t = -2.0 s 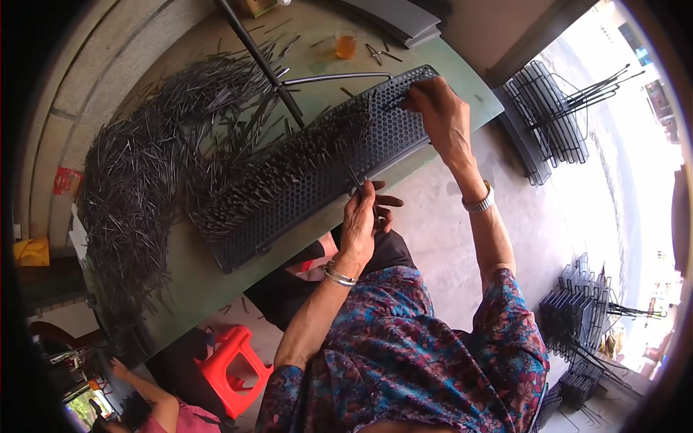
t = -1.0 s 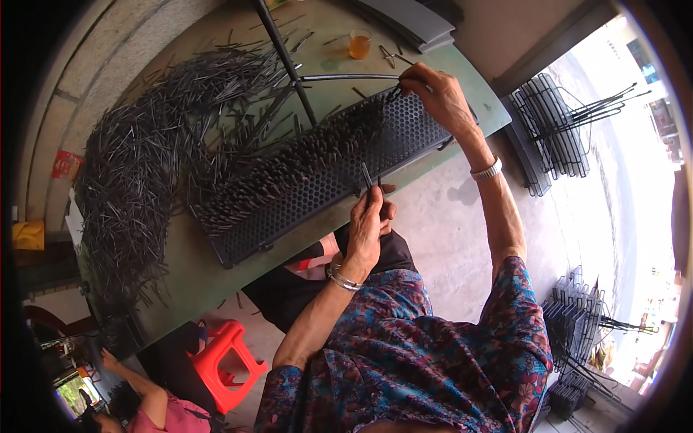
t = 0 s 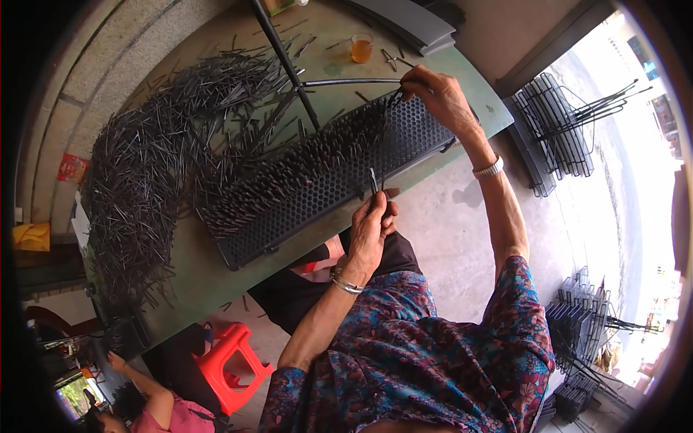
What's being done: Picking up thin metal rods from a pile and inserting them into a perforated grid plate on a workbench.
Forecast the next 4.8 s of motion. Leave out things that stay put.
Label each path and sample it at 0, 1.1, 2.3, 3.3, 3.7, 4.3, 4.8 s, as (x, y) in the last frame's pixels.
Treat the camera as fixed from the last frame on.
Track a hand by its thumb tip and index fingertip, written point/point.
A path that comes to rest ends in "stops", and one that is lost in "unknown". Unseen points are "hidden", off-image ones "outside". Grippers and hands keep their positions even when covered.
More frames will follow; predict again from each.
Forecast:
small bunch of thin metal rods: (374, 184) (378, 177) (383, 179) (387, 177) (383, 177) (391, 109) (415, 164)
few thin metal rods: (395, 96) (391, 99) (413, 97) (391, 100) (388, 103) hidden hidden
left hand: (382, 193)/(395, 194) (385, 187)/(402, 185) (389, 187)/(405, 189) (391, 185)/(411, 186) (386, 184)/(407, 187) (392, 117)/(417, 130) (417, 168)/(432, 179)
right hand: (409, 84)/(407, 83) (396, 92)/(395, 87) (427, 88)/(426, 84) (394, 92)/(396, 93) (397, 98)/(395, 92) (426, 109)/(424, 94) (419, 152)/(418, 155)

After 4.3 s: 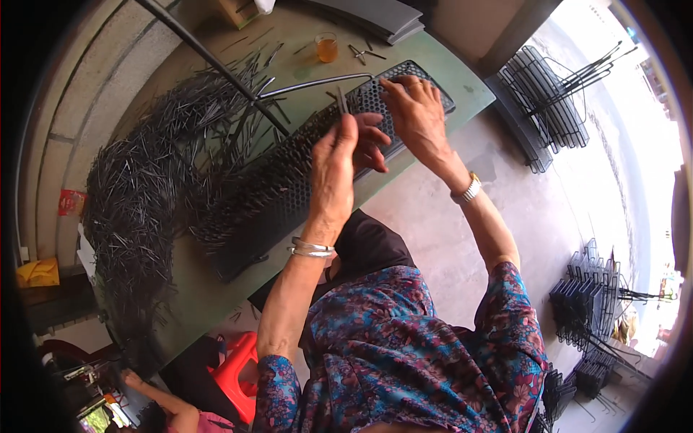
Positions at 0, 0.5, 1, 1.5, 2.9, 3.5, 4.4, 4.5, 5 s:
small bunch of thin metal rods: (343, 106) (381, 157) (381, 102) (374, 83) hidden hidden hidden hidden hidden
thick bundle of thin metal rods: hidden hidden hidden hidden hidden (216, 186) (209, 184) (213, 166) (180, 174)
left hand: (343, 114)/(375, 122) (383, 160)/(403, 169) (381, 176)/(388, 168) (369, 209)/(381, 209) (194, 268)/(213, 266) (195, 240)/(196, 238) (196, 191)/(201, 192) (197, 172)/(205, 174) (170, 176)/(183, 176)
right hand: (387, 98)/(384, 83) (381, 144)/(383, 147) (394, 93)/(391, 89) (389, 73)/(387, 69) (215, 160)/(211, 153) (234, 170)/(259, 151) (209, 183)/(216, 179) (209, 168)/(216, 167) (177, 177)/(185, 173)

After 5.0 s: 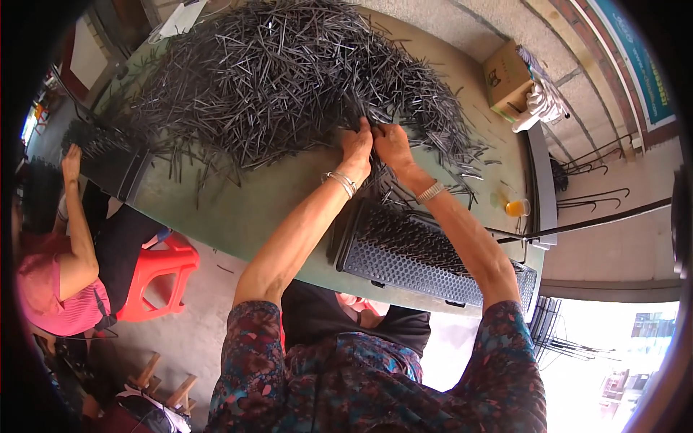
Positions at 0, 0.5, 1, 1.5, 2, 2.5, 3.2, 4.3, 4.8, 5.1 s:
thick bundle of thin metal rods: (366, 124) (339, 120) (334, 123) (347, 127) (342, 147) (316, 121) (322, 147) (309, 147) (310, 164) (306, 178)
left hand: (368, 118)/(364, 127) (334, 101)/(346, 107) (312, 84)/(321, 90) (310, 89)/(316, 96) (339, 123)/(351, 130) (332, 135)/(329, 130) (340, 157)/(320, 137) (324, 158)/(323, 148) (325, 176)/(311, 164) (325, 180)/(312, 170)
right hand: (371, 127)/(373, 132) (337, 126)/(343, 127) (359, 122)/(351, 139) (399, 135)/(397, 143) (352, 135)/(357, 135) (303, 155)/(341, 109) (311, 128)/(321, 118) (318, 125)/(323, 136) (311, 132)/(299, 134) (298, 149)/(294, 154)

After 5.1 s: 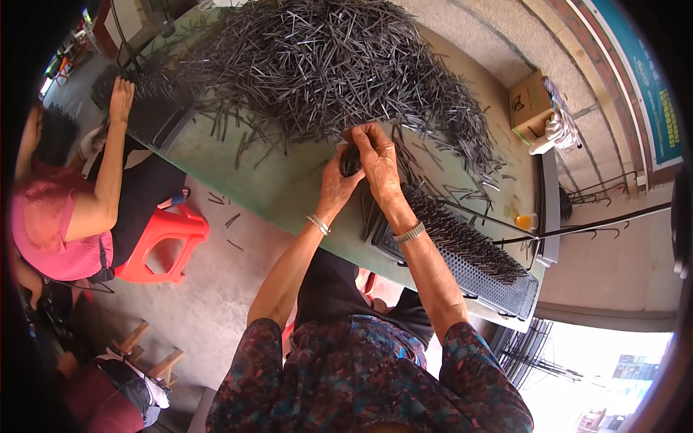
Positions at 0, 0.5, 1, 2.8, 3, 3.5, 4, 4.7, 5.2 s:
thick bundle of thin metal rods: (351, 159) (358, 163) (360, 169) (336, 167) (330, 160) (352, 222) (362, 269) (386, 282) (387, 281)
left hand: (368, 164)/(356, 153) (372, 174)/(360, 159) (373, 173)/(361, 160) (350, 171)/(340, 161) (345, 165)/(338, 162) (366, 209)/(370, 209) (380, 260)/(384, 256) (402, 282)/(404, 279) (403, 281)/(405, 274)
right hand: (355, 129)/(348, 133) (384, 129)/(364, 127) (360, 143)/(361, 137) (358, 195)/(357, 191) (359, 188)/(359, 184) (439, 199)/(446, 183) (411, 216)/(416, 208) (407, 264)/(405, 257) (411, 261)/(407, 259)

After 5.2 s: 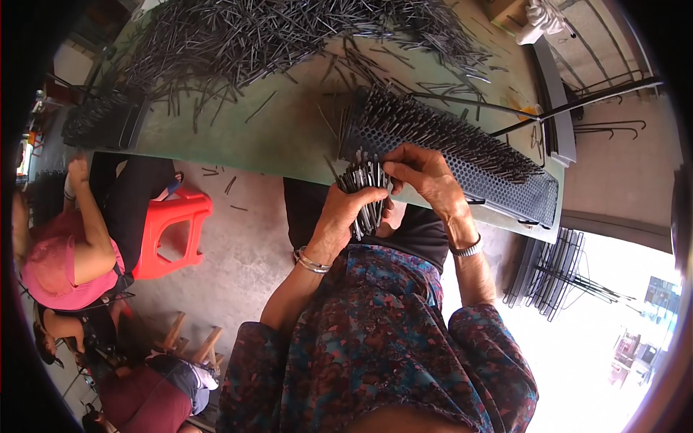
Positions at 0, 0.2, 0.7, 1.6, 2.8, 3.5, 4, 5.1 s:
thick bundle of thin metal rods: (366, 195) (364, 196) (358, 193) (353, 195) (344, 193) (328, 185) (329, 177) (327, 176)
few thin metal rods: hidden hidden (381, 193) (397, 119) (390, 119) (379, 116) (374, 115) hidden
left hand: (384, 192)/(386, 184) (386, 193)/(389, 183) (378, 183)/(381, 177) (359, 177)/(369, 174) (354, 173)/(358, 172) (339, 167)/(342, 166) (342, 158)/(343, 163) (330, 145)/(334, 157)
right hand: (388, 166)/(385, 166) (388, 168)/(386, 168) (390, 167)/(387, 165) (411, 110)/(410, 108) (403, 113)/(405, 109) (383, 119)/(386, 112) (378, 121)/(380, 114) (502, 201)/(497, 209)

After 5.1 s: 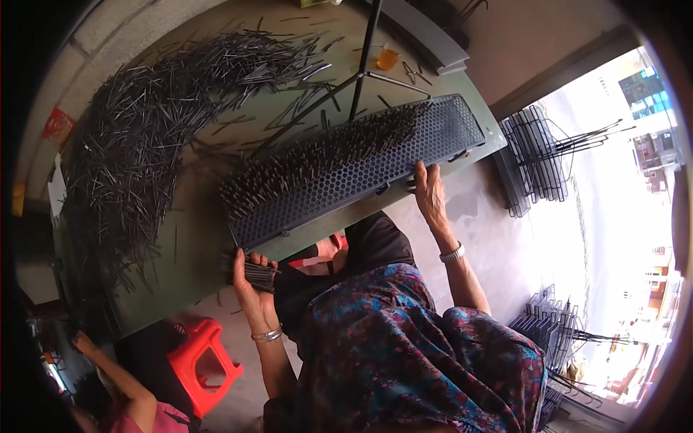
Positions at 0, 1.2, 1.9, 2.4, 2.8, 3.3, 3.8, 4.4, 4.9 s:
perforated grid plate with hanger: (352, 171) (341, 159) stops
thick bundle of thin metal rods: (252, 273) (255, 256) (266, 257) (276, 262) (277, 261) (272, 265) stops
few thin metal rods: hidden (273, 246) (286, 226) (266, 194) (252, 189) (237, 197) hidden hidden hidden
left hand: (236, 249)/(246, 254) (233, 236)/(241, 235) (253, 240)/(258, 237) (270, 243)/(276, 241) (274, 242)/(279, 241) (270, 244)/(273, 244) (271, 244)/(275, 239) stops
right hand: (419, 163)/(423, 170) (285, 246)/(289, 245) (298, 217)/(296, 218) (269, 188)/(269, 187) (247, 190)/(250, 182) (239, 201)/(239, 189) (265, 235)/(264, 229) stops

